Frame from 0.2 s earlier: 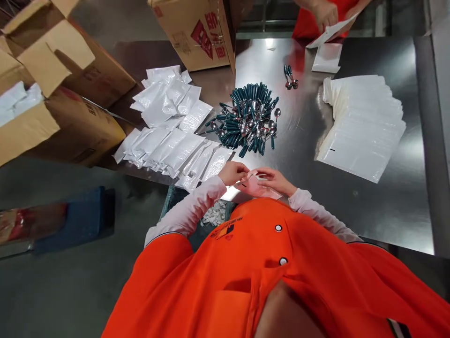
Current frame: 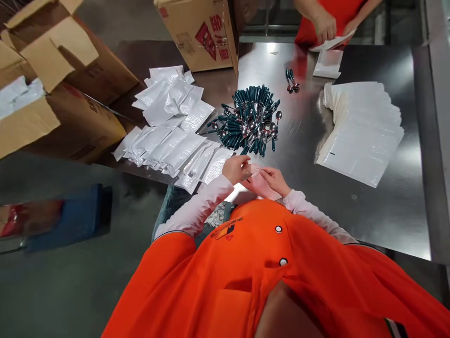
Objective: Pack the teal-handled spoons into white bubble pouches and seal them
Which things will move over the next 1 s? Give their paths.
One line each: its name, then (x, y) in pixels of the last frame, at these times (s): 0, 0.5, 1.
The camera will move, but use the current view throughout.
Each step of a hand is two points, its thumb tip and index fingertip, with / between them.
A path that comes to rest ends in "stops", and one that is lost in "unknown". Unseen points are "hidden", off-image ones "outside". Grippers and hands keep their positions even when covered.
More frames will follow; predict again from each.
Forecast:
white adhesive liner strip: (252, 167) (237, 161) hidden
left hand: (248, 165)/(252, 164) (229, 157)/(232, 161) unknown
right hand: (258, 171)/(255, 172) (259, 167)/(256, 168) (269, 168)/(267, 169)

